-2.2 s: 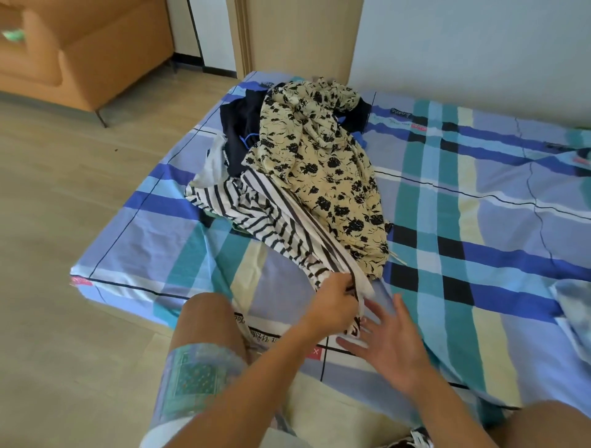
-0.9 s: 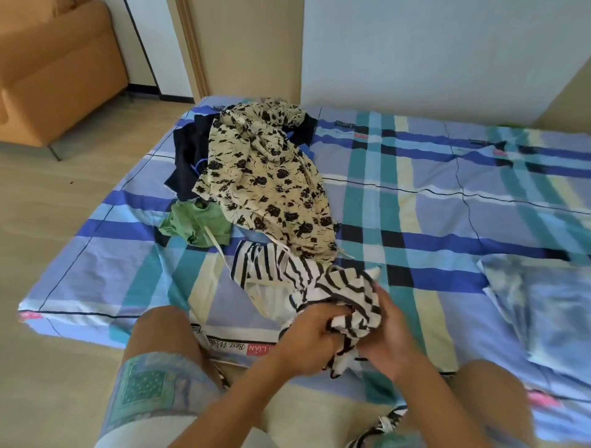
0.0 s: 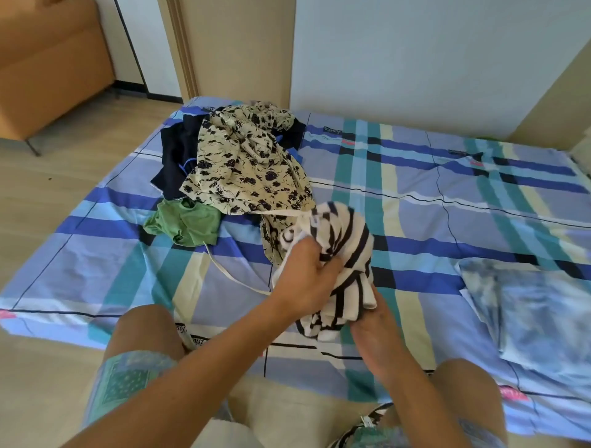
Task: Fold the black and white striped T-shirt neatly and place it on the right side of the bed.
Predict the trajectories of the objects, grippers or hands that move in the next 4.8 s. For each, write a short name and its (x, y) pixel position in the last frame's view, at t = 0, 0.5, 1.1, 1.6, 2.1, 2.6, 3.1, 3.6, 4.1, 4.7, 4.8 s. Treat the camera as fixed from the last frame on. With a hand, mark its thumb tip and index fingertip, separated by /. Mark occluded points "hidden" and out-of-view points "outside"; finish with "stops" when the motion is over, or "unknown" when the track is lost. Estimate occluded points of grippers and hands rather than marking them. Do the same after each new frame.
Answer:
black and white striped T-shirt: (340, 263) (329, 302) (316, 296) (316, 288) (317, 283) (335, 333) (331, 324) (318, 300) (318, 300) (315, 302) (311, 302)
left hand: (336, 252)/(345, 235) (306, 302)/(306, 299) (304, 274)/(311, 261) (309, 219)/(296, 223) (307, 205)/(283, 201) (288, 358)/(303, 355) (330, 369)/(316, 330) (262, 217)/(244, 201) (259, 220)/(253, 207) (254, 211)/(251, 205) (258, 225)/(255, 211)
right hand: (345, 292)/(339, 274) (348, 319)/(341, 320) (325, 286)/(332, 271) (379, 240)/(402, 251) (389, 219)/(429, 235) (384, 293)/(380, 289) (378, 261)/(387, 266) (398, 252)/(396, 247) (420, 242)/(440, 266) (423, 226)/(423, 247) (392, 257)/(407, 254)

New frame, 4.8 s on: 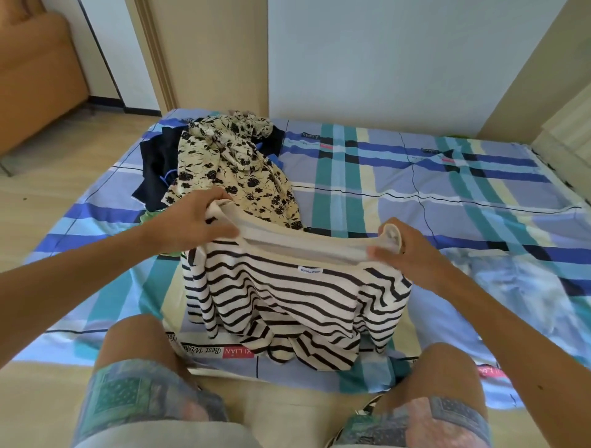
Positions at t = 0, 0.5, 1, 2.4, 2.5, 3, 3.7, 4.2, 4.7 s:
black and white striped T-shirt: (294, 296) (298, 280) (317, 194) hidden hidden outside (327, 238) (330, 258) (321, 245)
left hand: (239, 227)/(235, 213) (194, 190)/(189, 198) (209, 55)/(237, 56) unknown
right hand: (365, 247)/(381, 245) (405, 213)/(402, 224) (460, 77)/(450, 60) unknown

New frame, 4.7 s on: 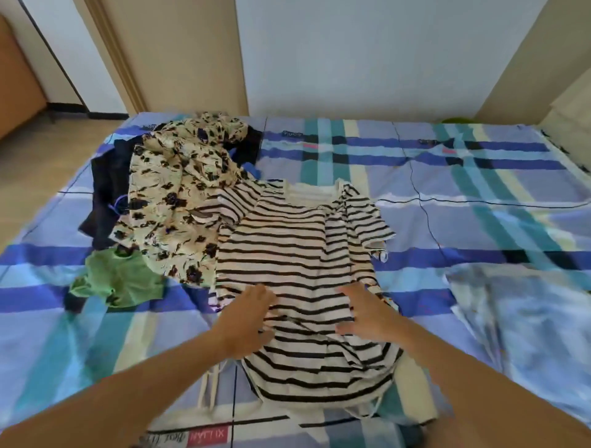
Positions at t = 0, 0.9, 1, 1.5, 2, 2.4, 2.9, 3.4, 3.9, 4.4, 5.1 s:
black and white striped T-shirt: (305, 286) (302, 278) (295, 280) (289, 316) (291, 307) (292, 301) (299, 299) (298, 298) (301, 306) (300, 319) (304, 307)
left hand: (277, 329)/(278, 297) (242, 352)/(254, 339) (226, 361)/(240, 355) (225, 413)/(233, 375) (218, 385)/(225, 369) (216, 389)/(225, 372) (179, 349)/(180, 323) (185, 333)/(194, 319) (137, 345)/(135, 329) (191, 421)/(195, 390) (307, 319)/(303, 298)
right hand: (333, 326)/(336, 287) (340, 345)/(340, 350) (339, 346)/(340, 349) (329, 416)/(339, 372) (384, 389)/(371, 341) (366, 357)/(358, 345) (430, 347)/(439, 340) (427, 349)/(413, 350) (463, 386)/(460, 369) (409, 397)/(402, 371) (373, 346)/(376, 328)

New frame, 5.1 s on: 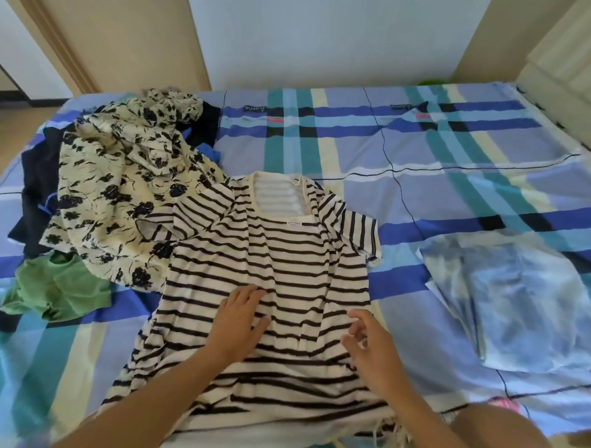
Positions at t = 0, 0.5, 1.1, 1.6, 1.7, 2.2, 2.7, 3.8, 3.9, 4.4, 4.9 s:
black and white striped T-shirt: (268, 300) (268, 264) (270, 274) (269, 283) (274, 280) (300, 269) (288, 263) (267, 287) (265, 288) (264, 282) (281, 295)
left hand: (271, 313)/(267, 290) (282, 292)/(269, 264) (283, 284)/(269, 258) (283, 248)/(273, 236) (292, 229)/(283, 221) (300, 178)/(300, 179) (363, 251)/(366, 226) (144, 171)/(141, 170) (146, 177)/(145, 170) (237, 164)/(241, 155) (239, 254)/(243, 243)
right hand: (342, 335)/(344, 316) (300, 200)/(313, 187) (312, 183)/(325, 182) (344, 219)/(362, 202) (352, 224)/(363, 218) (418, 186)/(422, 196) (390, 210)/(401, 193) (302, 263)/(313, 238) (298, 245)/(310, 226) (286, 222)/(299, 207) (306, 241)/(313, 229)

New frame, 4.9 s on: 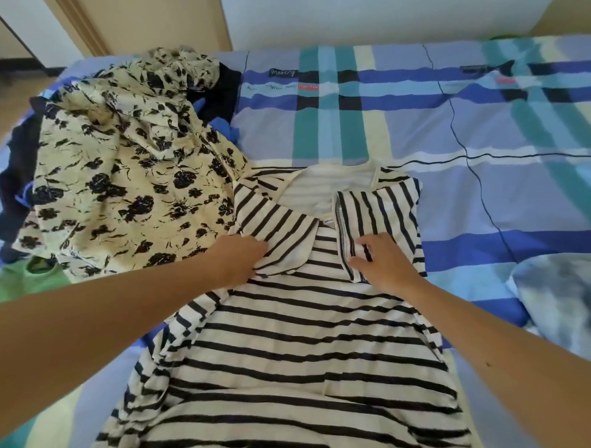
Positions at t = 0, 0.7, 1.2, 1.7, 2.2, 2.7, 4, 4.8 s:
black and white striped T-shirt: (309, 319) (319, 304) (308, 309) (282, 373) (298, 392) (289, 410) (201, 420) (228, 390)
left hand: (258, 270)/(263, 254) (280, 224)/(283, 165) (267, 164)/(264, 163) (199, 239)/(215, 233) outside outside outside/(184, 425) outside/(145, 415)
right hand: (349, 257)/(357, 237) (375, 218)/(382, 160) (380, 175)/(386, 155) (383, 263)/(392, 256) outside outside/(462, 398) (180, 332)/(195, 298) outside/(266, 422)

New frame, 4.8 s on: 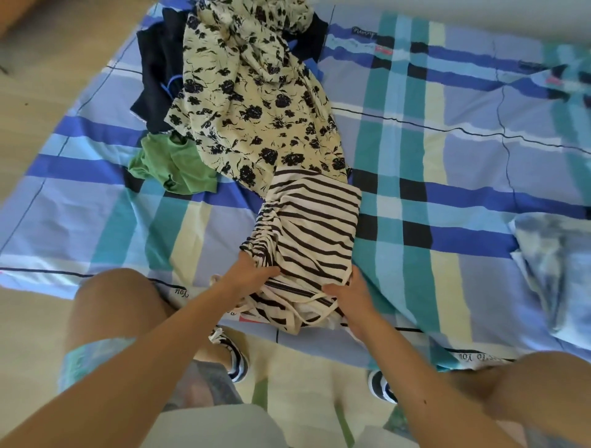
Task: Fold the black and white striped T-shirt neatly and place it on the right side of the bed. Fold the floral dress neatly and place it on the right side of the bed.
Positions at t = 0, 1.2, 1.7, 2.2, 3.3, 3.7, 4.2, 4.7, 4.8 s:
black and white striped T-shirt: (303, 248) (320, 226) (314, 224) (310, 236) (563, 282) stops
left hand: (282, 265)/(250, 247) (281, 194)/(285, 203) (319, 230)/(316, 209) (308, 230)/(284, 216) outside/(585, 258) (576, 254)/(570, 227) (394, 258)/(383, 245) (282, 248)/(272, 241) (282, 245)/(274, 239)
right hand: (321, 289)/(334, 261) (401, 206)/(397, 205) (331, 233)/(333, 218) (332, 245)/(343, 223) outside outside (509, 253)/(543, 230) (321, 256)/(327, 241) (314, 255)/(318, 242)

